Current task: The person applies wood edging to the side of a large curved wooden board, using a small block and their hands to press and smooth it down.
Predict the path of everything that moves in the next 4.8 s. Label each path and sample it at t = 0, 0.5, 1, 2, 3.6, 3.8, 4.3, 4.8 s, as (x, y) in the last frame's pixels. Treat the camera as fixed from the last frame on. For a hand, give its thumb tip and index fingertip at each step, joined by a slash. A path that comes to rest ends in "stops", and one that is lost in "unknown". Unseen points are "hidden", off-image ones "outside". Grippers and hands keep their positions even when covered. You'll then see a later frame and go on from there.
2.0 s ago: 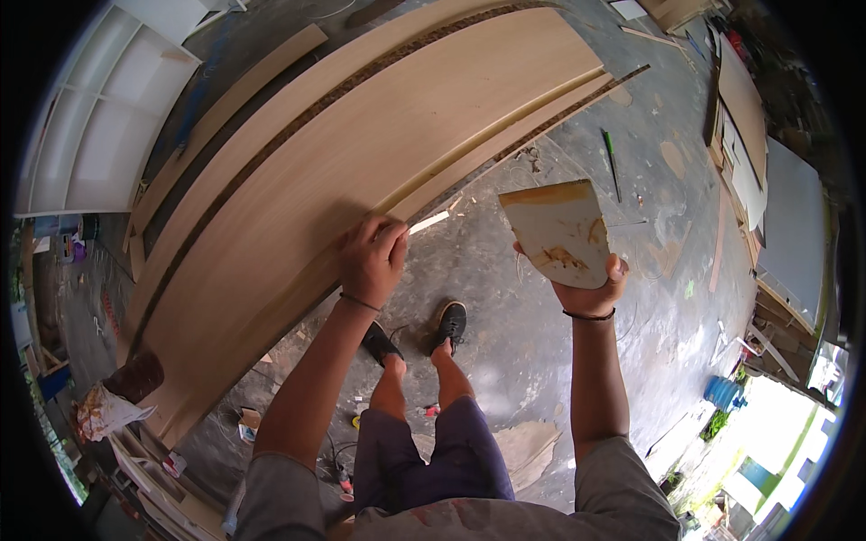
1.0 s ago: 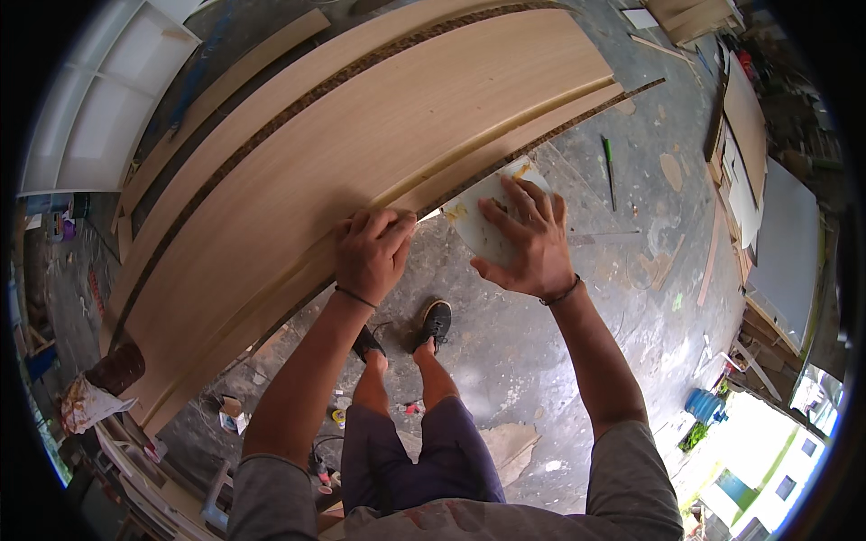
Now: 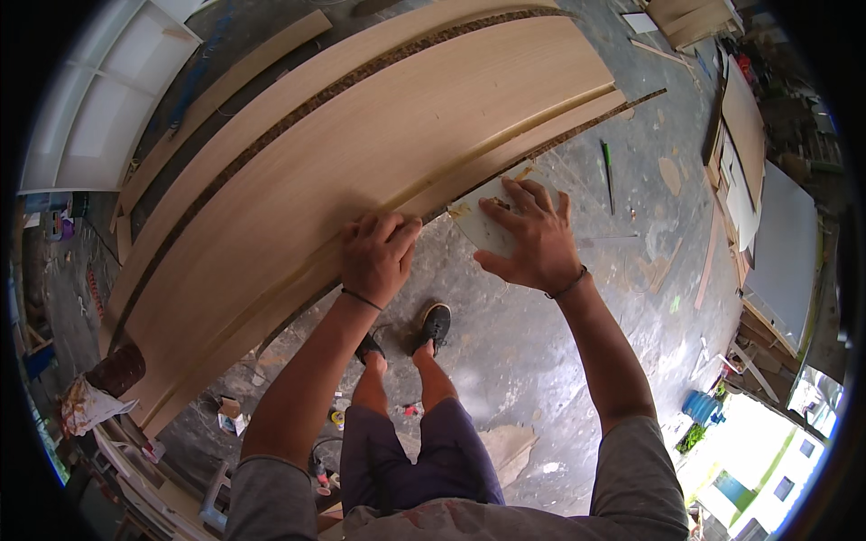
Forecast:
white glue-stained spreader card: (497, 214) (500, 215) (450, 253) (441, 252) (445, 246) (445, 248) (433, 270) (426, 264)
thin dark edge banding strip: (403, 234) (403, 234) (395, 245) (357, 269) (359, 270) (359, 269) (354, 275) (353, 274)
left hand: (411, 237)/(417, 224) (414, 235)/(420, 222) (413, 241)/(417, 222) (346, 285)/(360, 266) (348, 287)/(362, 266) (348, 287)/(363, 265) (353, 281)/(365, 264) (358, 276)/(364, 269)
right hand: (484, 258)/(486, 204) (486, 260)/(491, 209) (449, 310)/(446, 242) (427, 301)/(425, 247) (434, 292)/(435, 237) (432, 294)/(436, 240) (418, 318)/(417, 263) (412, 312)/(409, 259)

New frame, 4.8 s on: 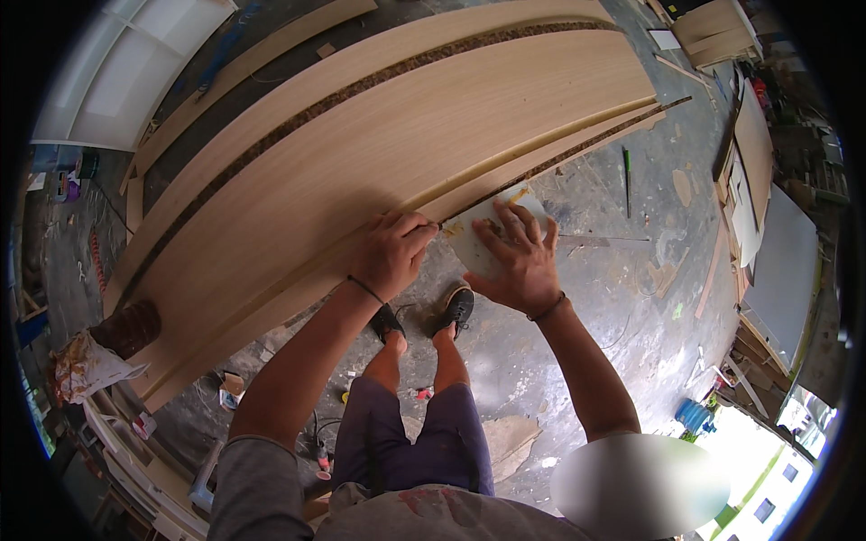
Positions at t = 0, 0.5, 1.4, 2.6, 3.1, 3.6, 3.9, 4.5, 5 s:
white glue-stained spreader card: (492, 233) (493, 232) (534, 285) (525, 374) (754, 183) (677, 131) (606, 148) (603, 144) (597, 136)
thin dark edge banding strip: (419, 237) (419, 237) (429, 235) (394, 295) (431, 281) (446, 252) (423, 244) (289, 308) (293, 285)
left hand: (424, 239)/(431, 232) (426, 240)/(433, 232) (431, 238)/(440, 228) (441, 345)/(451, 318) (258, 389)/(252, 382) (199, 422)/(194, 417) (159, 432)/(153, 432) (164, 400)/(160, 408) (193, 360)/(190, 364)
right hand: (474, 278)/(478, 226) (477, 276)/(481, 224) (604, 281)/(528, 240) (643, 387)/(529, 312) (810, 241)/(767, 148) (733, 156)/(686, 106) (655, 155)/(617, 125) (646, 141)/(614, 120) (642, 130)/(610, 114)

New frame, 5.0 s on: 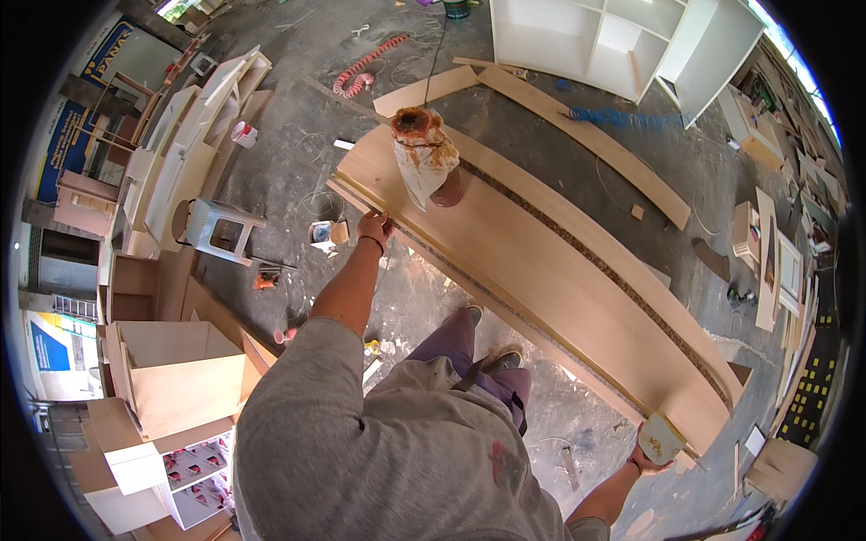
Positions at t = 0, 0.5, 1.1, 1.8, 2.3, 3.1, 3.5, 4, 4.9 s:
white glue-stained spreader card: (660, 438) (649, 459) (575, 512) (577, 530) (590, 500) (617, 481) (660, 456) (667, 459) (647, 468)
thin dark edge banding strip: (498, 298) (516, 316) (541, 343) (566, 358) (616, 383) (610, 396) (621, 403) (621, 406) (609, 398)
left hand: (386, 212)/(377, 208) (382, 211)/(381, 214) (376, 213)/(370, 220) (506, 321)/(510, 301) (610, 397)/(627, 387) (603, 400)/(620, 402) stops
right hand: (676, 459)/(676, 438) (660, 485)/(667, 459) outside/(591, 520) outside/(591, 534) (587, 533)/(605, 500) (624, 511)/(635, 476) (664, 486)/(671, 451) (671, 490)/(678, 457) (652, 498)/(658, 457)

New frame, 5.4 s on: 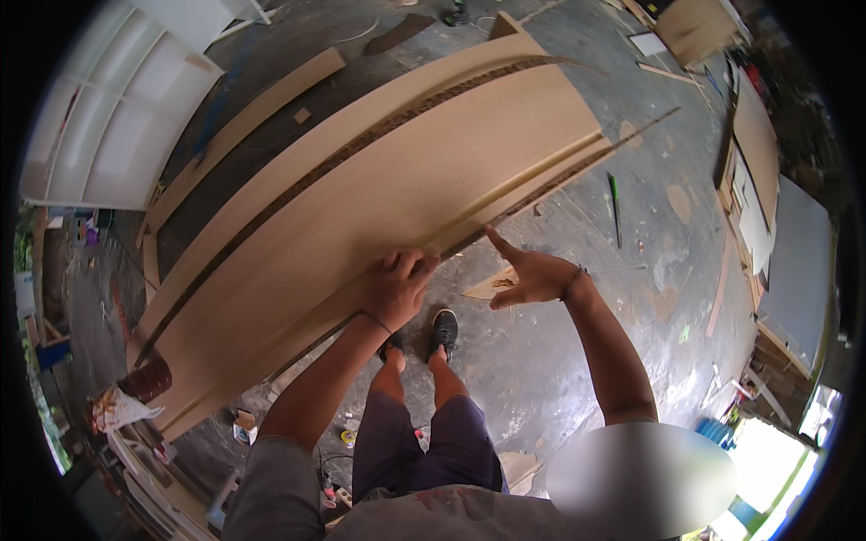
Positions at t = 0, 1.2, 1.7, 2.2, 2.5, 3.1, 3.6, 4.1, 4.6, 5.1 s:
white glue-stained spreader card: (492, 284) (527, 256) (542, 251) (560, 239) (552, 244) (546, 266) (484, 280) (493, 278) (494, 275) (477, 261)
thin dark edge banding strip: (433, 262) (362, 316) (284, 393) (269, 382) (269, 380) (293, 365) (357, 349) (354, 316) (372, 304) (347, 311)
left hand: (417, 282)/(435, 260) (341, 339)/(345, 325) (197, 455)/(196, 451) (181, 435)/(183, 435) (186, 429)/(188, 428) (175, 405)/(181, 409) (209, 356)/(209, 361) (202, 351)/(200, 355) (200, 353)/(196, 356) (198, 349)/(193, 351)
right hand: (493, 308)/(491, 225) (533, 261)/(517, 201) (541, 250)/(529, 198) (543, 236)/(541, 187) (542, 238)/(541, 186) (531, 268)/(535, 212) (479, 293)/(510, 224) (472, 282)/(507, 214) (492, 279)/(510, 241) (497, 244)/(480, 212)

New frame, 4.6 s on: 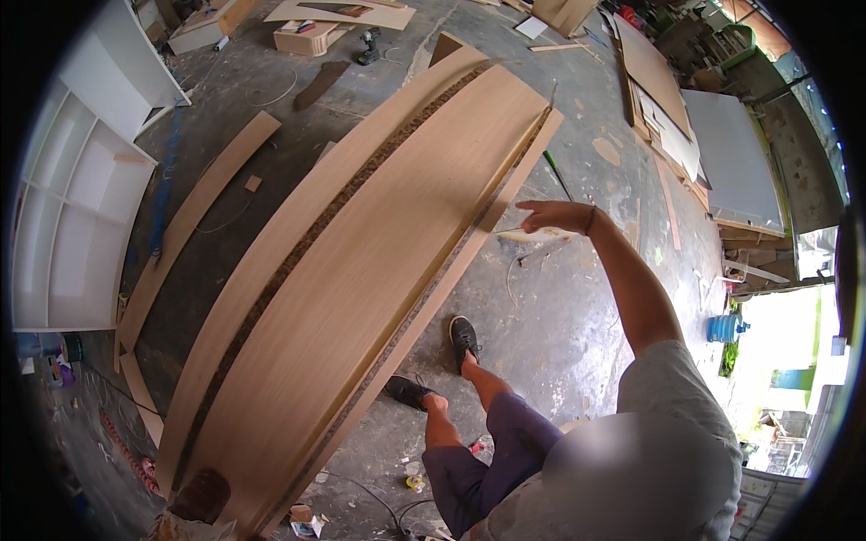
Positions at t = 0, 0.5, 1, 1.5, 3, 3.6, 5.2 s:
white glue-stained spreader card: (522, 235) (515, 220) (514, 249) (549, 194) (559, 105) (575, 114) (532, 205)
thin dark edge banding strip: (398, 333) (401, 327) (403, 329) (395, 313) (481, 199) (482, 217) (487, 231)
left hand: (241, 451)/(237, 456) (237, 447)/(231, 452) (235, 448)/(226, 454) (235, 451)/(223, 457) (464, 224)/(456, 215) (483, 231)/(477, 220) (491, 224)/(490, 219)
right hand: (529, 233)/(519, 207) (535, 193)/(496, 186) (509, 259)/(487, 213) (580, 173)/(531, 171) (578, 104)/(560, 99) (591, 115)/(572, 111) (544, 244)/(528, 199)

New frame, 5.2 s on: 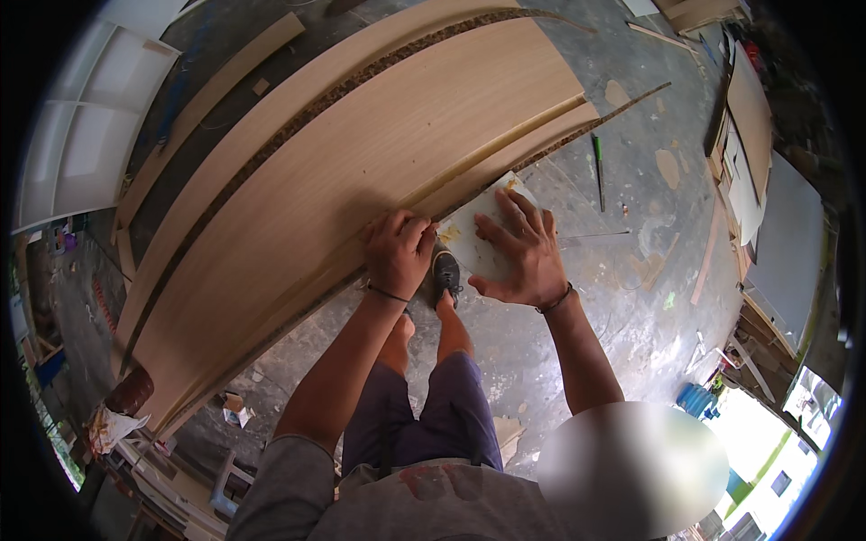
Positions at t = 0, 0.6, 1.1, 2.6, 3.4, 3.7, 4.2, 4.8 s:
white glue-stained spreader card: (484, 227) (478, 228) (480, 233) (458, 263) (429, 261) (431, 262) (431, 261) (439, 261)
thin dark edge banding strip: (413, 239) (397, 248) (397, 248) (382, 264) (363, 270) (362, 271) (364, 270) (352, 281)
left hand: (429, 228)/(427, 223) (401, 252)/(398, 247) (401, 251)/(399, 249) (396, 257)/(394, 252) (368, 273)/(364, 272) (368, 271)/(364, 273) (372, 272)/(367, 270) (344, 284)/(339, 284)
right hand: (478, 281)/(481, 218) (467, 275)/(472, 218) (469, 284)/(476, 224) (475, 320)/(454, 243) (414, 311)/(417, 258) (421, 314)/(424, 261) (419, 306)/(422, 254) (426, 305)/(431, 254)

